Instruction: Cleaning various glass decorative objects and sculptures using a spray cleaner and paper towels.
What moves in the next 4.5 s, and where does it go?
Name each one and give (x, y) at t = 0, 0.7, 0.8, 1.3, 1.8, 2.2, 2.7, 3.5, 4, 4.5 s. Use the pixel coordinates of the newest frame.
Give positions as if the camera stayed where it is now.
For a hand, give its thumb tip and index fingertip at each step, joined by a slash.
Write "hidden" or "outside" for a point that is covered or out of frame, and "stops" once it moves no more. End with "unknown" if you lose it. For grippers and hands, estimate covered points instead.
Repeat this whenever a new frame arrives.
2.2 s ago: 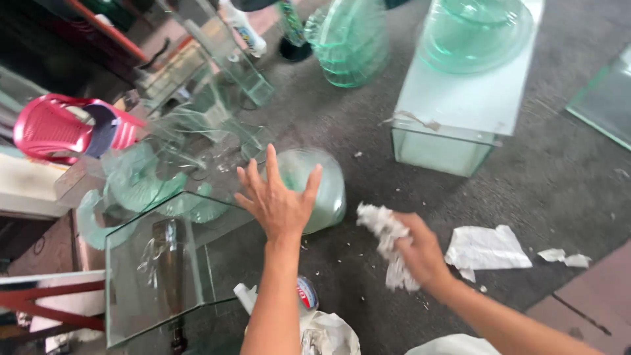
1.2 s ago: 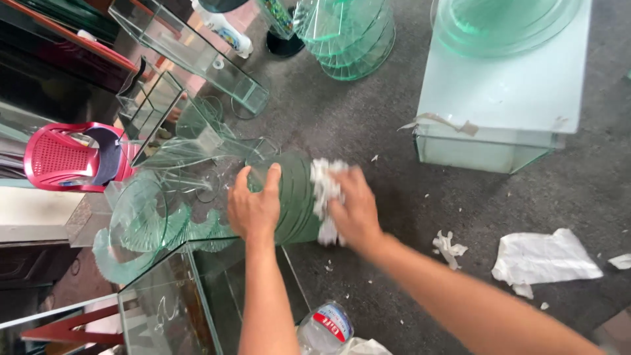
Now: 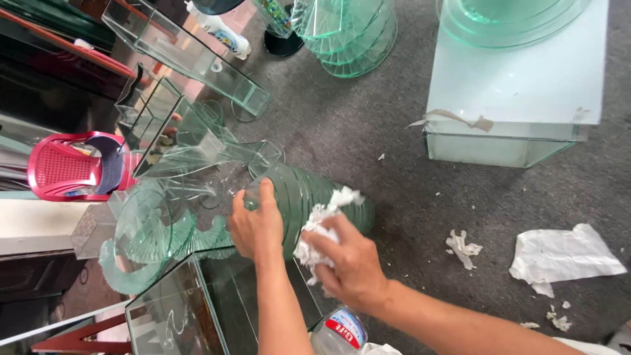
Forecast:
ribbed stacked-disc glass vase: (301, 205) (303, 219) (295, 222) (306, 223) (298, 225) (315, 217) (310, 219) (302, 222) (307, 213) (309, 215)
crumpled paper towel wad: (321, 232) (315, 183) (315, 196) (320, 186) (336, 219) (314, 171) (323, 178) (338, 190) (360, 213) (355, 203)
left hand: (268, 180)/(245, 193) (261, 191)/(242, 198) (261, 195)/(242, 199) (275, 200)/(249, 195) (281, 200)/(255, 188) (281, 200)/(255, 186) unknown
right hand: (319, 261)/(303, 238) (311, 176)/(300, 157) (322, 200)/(303, 177) (308, 167)/(310, 172) (351, 228)/(333, 202) (316, 169)/(318, 173) unknown

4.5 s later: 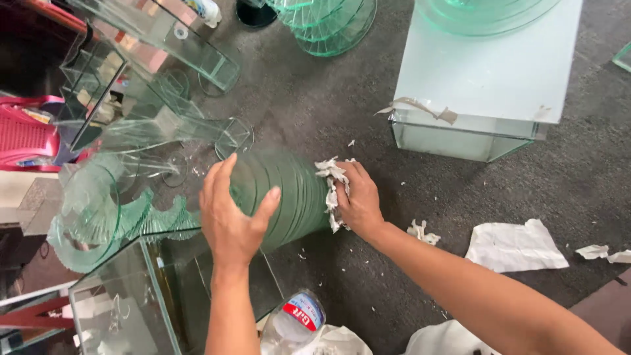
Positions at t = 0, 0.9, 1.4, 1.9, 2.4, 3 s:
ribbed stacked-disc glass vase: (284, 195) (259, 206) (270, 198) (279, 189) (278, 187) (293, 184)
crumpled paper towel wad: (333, 187) (296, 196) (311, 231) (342, 202) (334, 205) (379, 263)
left hand: (277, 194)/(234, 158) (249, 191)/(205, 182) (256, 182)/(210, 178) (275, 183)/(219, 160) (252, 163)/(211, 165) (278, 175)/(222, 176)
right hand: (340, 180)/(336, 169) (292, 190)/(293, 176) (312, 236)/(313, 228) (348, 186)/(355, 166) (332, 223)/(339, 175) (382, 276)/(376, 255)

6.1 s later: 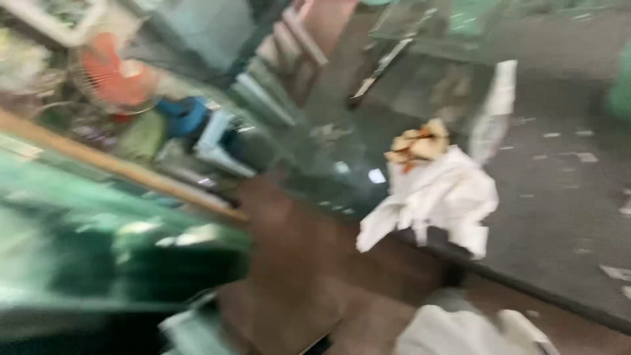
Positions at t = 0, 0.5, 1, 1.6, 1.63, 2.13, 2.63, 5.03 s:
ribbed stacked-disc glass vase: (621, 113) (621, 113) (621, 113) (621, 113) (621, 113) (371, 151) (409, 254) hidden
crumpled paper towel wad: hidden hidden (362, 265) (347, 258) stops

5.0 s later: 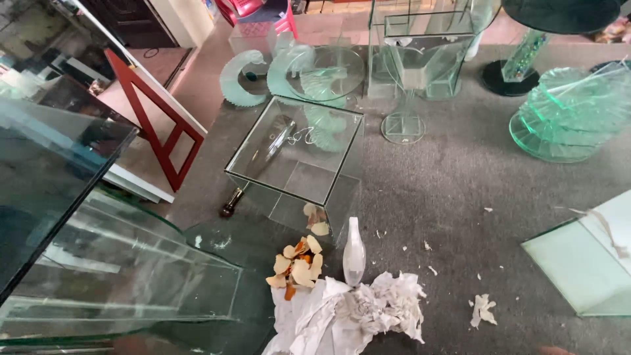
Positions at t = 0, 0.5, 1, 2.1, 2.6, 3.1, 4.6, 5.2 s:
twisted spiral glass sculpture: (567, 113) (567, 113) (567, 113) (567, 113) (529, 128) (523, 133) (431, 258) (448, 268)
spray cleaner bottle: (353, 254) (353, 254) (353, 254) (353, 254) (353, 254) (353, 254) (353, 254) (330, 265)

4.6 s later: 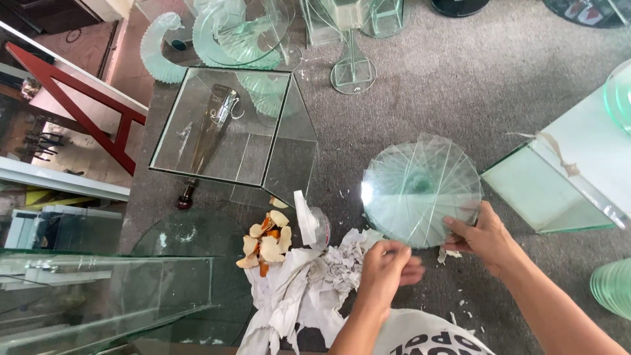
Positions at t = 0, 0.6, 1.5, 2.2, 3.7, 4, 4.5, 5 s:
crumpled paper towel wad: (347, 258) (347, 258) (347, 258) (347, 258) (424, 174) (429, 188) (437, 143) (426, 165)
twisted spiral glass sculpture: (422, 190) (441, 198) (441, 198) (441, 198) (409, 184) (412, 187) stops
spray cleaner bottle: (312, 223) (319, 216) (363, 286) (339, 197) (317, 179) stops
left hand: (408, 248)/(407, 249) (333, 208)/(322, 195) (394, 255)/(394, 244) (355, 191)/(339, 164) (401, 214)/(367, 200) (402, 216)/(367, 199) (397, 214)/(365, 199) (391, 210)/(365, 199)
right hand: (448, 218)/(459, 210) (470, 323)/(472, 318) outside/(460, 345) (360, 314)/(379, 268) (416, 185)/(425, 175) (411, 183)/(423, 176) (433, 139)/(438, 127) (423, 149)/(421, 149)

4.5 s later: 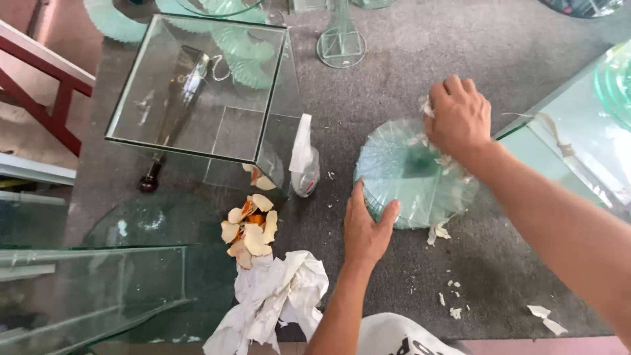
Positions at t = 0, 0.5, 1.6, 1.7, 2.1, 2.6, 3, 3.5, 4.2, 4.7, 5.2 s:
crumpled paper towel wad: (436, 123) (426, 147) (417, 122) (419, 112) (418, 112) (380, 152) (356, 182) (392, 184) (424, 137) (404, 188) (519, 207)
twisted spiral glass sculpture: (414, 176) (409, 173) (404, 169) (407, 164) (408, 170) (422, 169) stops
left hand: (392, 198)/(357, 181) (387, 194)/(357, 182) (382, 197)/(361, 199) (377, 199)/(361, 198) (381, 207)/(355, 191) (401, 209)/(352, 188) (391, 224)/(337, 176) (394, 208)/(383, 170) (400, 139)/(414, 121) (383, 181)/(390, 161) (443, 175)/(438, 151)
right hand: (431, 119)/(438, 106) (421, 130)/(418, 130) (411, 112)/(421, 108) (418, 114)/(428, 106) (423, 113)/(426, 106) (371, 135)/(368, 129) (360, 194)/(359, 184) (403, 202)/(399, 183) (453, 257)/(450, 252) (444, 241)/(481, 198) (491, 219)/(522, 200)

